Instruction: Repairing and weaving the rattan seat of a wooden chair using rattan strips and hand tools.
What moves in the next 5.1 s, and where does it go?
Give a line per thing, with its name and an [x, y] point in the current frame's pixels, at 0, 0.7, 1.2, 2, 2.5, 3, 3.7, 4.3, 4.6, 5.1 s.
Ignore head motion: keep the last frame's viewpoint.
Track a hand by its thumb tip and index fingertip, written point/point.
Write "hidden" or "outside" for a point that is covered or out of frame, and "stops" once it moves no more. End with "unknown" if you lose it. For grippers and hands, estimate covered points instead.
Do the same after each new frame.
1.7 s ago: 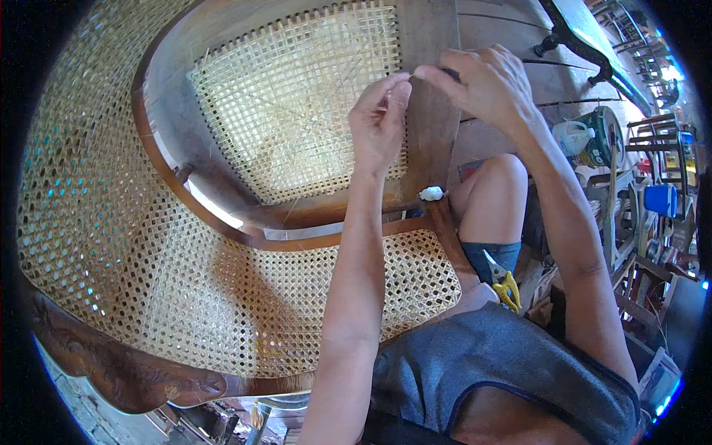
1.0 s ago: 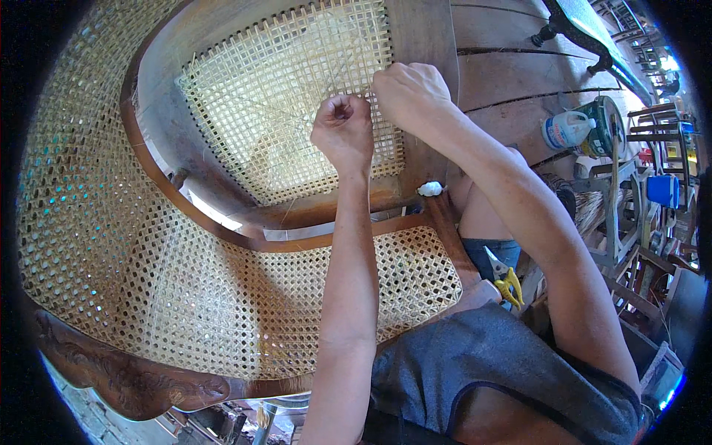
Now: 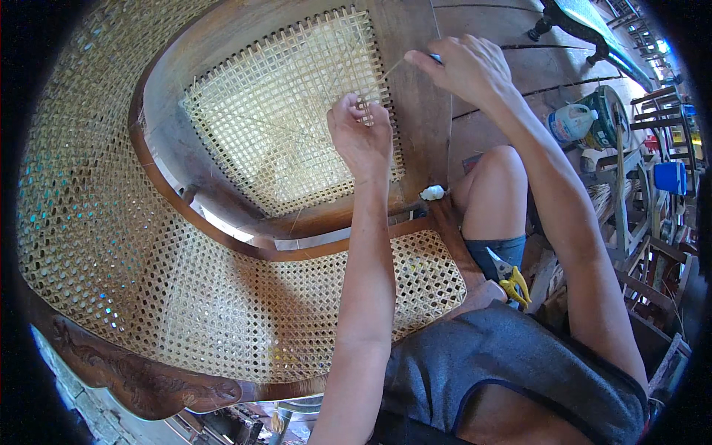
curved metal weaving tool: [435, 58] hidden hidden [384, 81] [386, 79] [387, 76] [381, 78] [380, 77] [367, 91] [389, 131]
thin woven rattan strand: [394, 68] hidden hidden hidden hidden hidden hidden hidden [375, 80] [394, 55]
left hand: [370, 98]/[362, 95] [362, 98]/[364, 101] [374, 102]/[369, 95] [359, 88]/[366, 89] [358, 90]/[366, 87] [365, 89]/[372, 89] [364, 89]/[368, 95] [367, 88]/[364, 87] [372, 89]/[366, 88] [414, 118]/[406, 107]
right hand: [414, 56]/[446, 64] [392, 90]/[398, 91] [397, 81]/[419, 84] [395, 79]/[401, 73] [402, 81]/[405, 76] [398, 74]/[405, 73] [391, 73]/[397, 65] [394, 71]/[399, 64] [387, 73]/[401, 66] [428, 65]/[440, 67]

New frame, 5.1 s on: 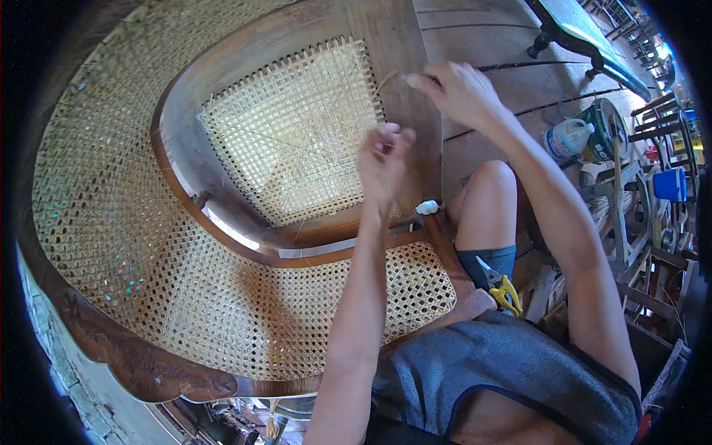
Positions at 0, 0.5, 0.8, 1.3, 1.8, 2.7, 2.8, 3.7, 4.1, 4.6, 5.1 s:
curved metal weaving tool: [385, 148] [404, 188] [340, 110] [360, 96] [367, 97] [366, 74] [365, 82] [298, 218] [300, 217] [295, 217] [387, 288]
yellow-handled snips: [503, 288] [492, 287] [495, 281] [432, 123] [423, 117] [433, 130] [429, 155] [354, 221] [356, 221] [415, 217] [501, 281]
left hand: [406, 136]/[400, 126] [424, 199]/[425, 209] [372, 112]/[366, 119] [381, 96]/[372, 91] [380, 95]/[375, 95] [381, 87]/[370, 95] [376, 99]/[366, 109] [311, 225]/[306, 223] [311, 223]/[311, 224] [303, 232]/[300, 221] [390, 287]/[400, 282]
right hand: [417, 88]/[430, 88] [488, 294]/[492, 267] [490, 281]/[490, 262] [419, 124]/[409, 111] [410, 116]/[406, 105] [408, 124]/[402, 108] [404, 155]/[398, 142] [340, 226]/[338, 218] [342, 229]/[338, 224] [402, 238]/[409, 227] [501, 297]/[496, 274]

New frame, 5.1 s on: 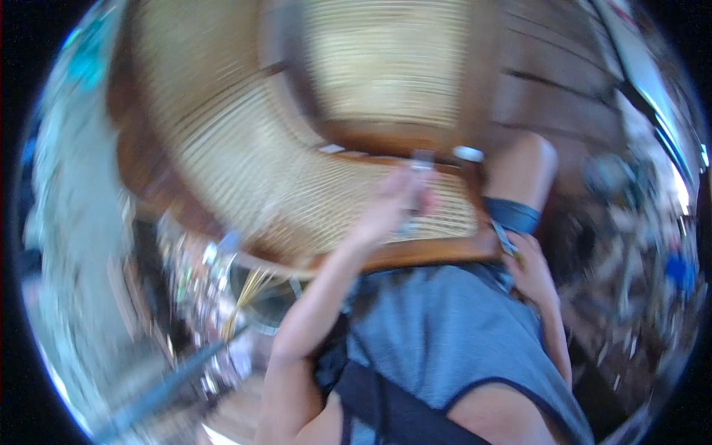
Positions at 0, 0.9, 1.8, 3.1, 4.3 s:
curved metal weaving tool: [419, 176] [385, 252] [238, 277] hidden [451, 156]
bundle of rattan strips: [247, 295] [247, 295] [251, 288] [254, 282] [209, 281]
long rattan strip: hidden hidden [219, 284] hidden [389, 120]
left hand: [424, 171]/[432, 179] [261, 281]/[269, 273] [254, 282]/[246, 277] [247, 290]/[233, 290] [370, 142]/[375, 130]
right hand: [508, 257]/[511, 233] [378, 267]/[363, 251] [237, 289]/[229, 281] [638, 81]/[636, 77] [463, 159]/[463, 149]

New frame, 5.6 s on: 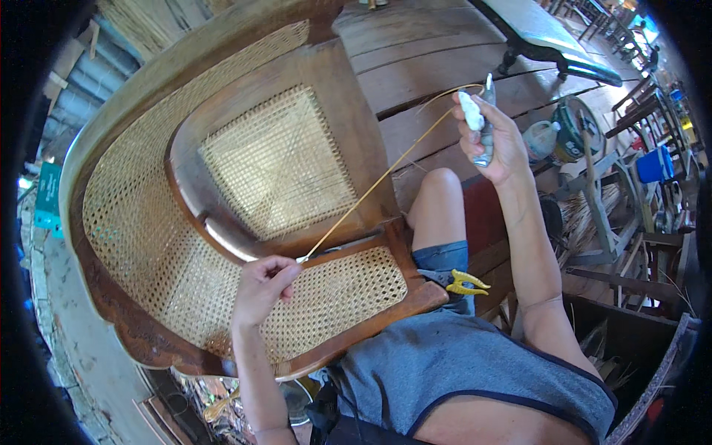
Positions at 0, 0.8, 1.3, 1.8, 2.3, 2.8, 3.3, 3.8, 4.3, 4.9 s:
curved metal weaving tool: [487, 117] [399, 211] [404, 205] [415, 174] [557, 100] [455, 147] [525, 133] [479, 117] [578, 102] [439, 206]
small white wad: [471, 110] [390, 216] [387, 216] [410, 176] [549, 102] [460, 150] [514, 139] [485, 120] [574, 104] [536, 143]
long rattan strip: [384, 176] [400, 172] [409, 174] [417, 171] [443, 172] [420, 191] [416, 188] [411, 182] [435, 169] [427, 181]
left hand: [297, 266]/[299, 269] [372, 230]/[375, 231] [363, 238]/[370, 239] [371, 248]/[373, 249] [249, 310]/[250, 303] [392, 220]/[393, 221] [265, 255]/[265, 245] [375, 217]/[379, 217] [209, 284]/[215, 291] [419, 222]/[439, 236]
right hand: [479, 96]/[458, 98] [391, 213]/[384, 215] [381, 222]/[379, 218] [410, 182]/[424, 184] [529, 103]/[533, 107] [443, 155]/[457, 152] [510, 133]/[513, 138] [471, 121]/[481, 122] [569, 101]/[576, 102] [438, 218]/[445, 200]

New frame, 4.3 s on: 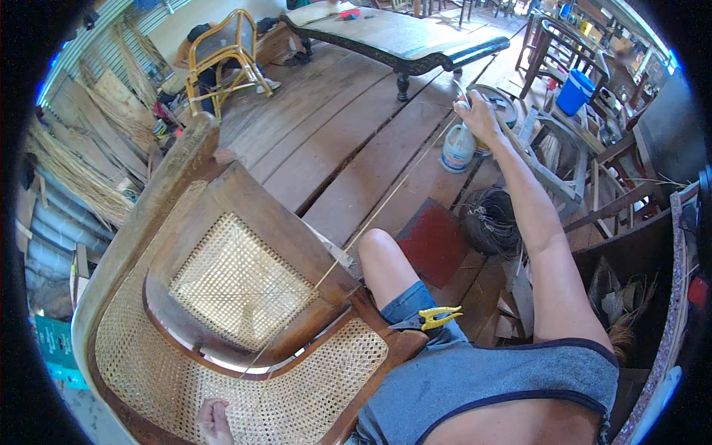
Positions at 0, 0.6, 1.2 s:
curved metal weaving tool: [465, 97] [368, 275] [375, 287]
small white wad: [458, 105] [426, 178] [362, 303]
long rattan strip: [350, 245] [352, 256] [353, 268]
left hand: [222, 402]/[230, 406] [359, 293]/[382, 296] [345, 310]/[347, 304]
right hand: [456, 103]/[464, 98] [372, 284]/[369, 268] [360, 303]/[357, 298]

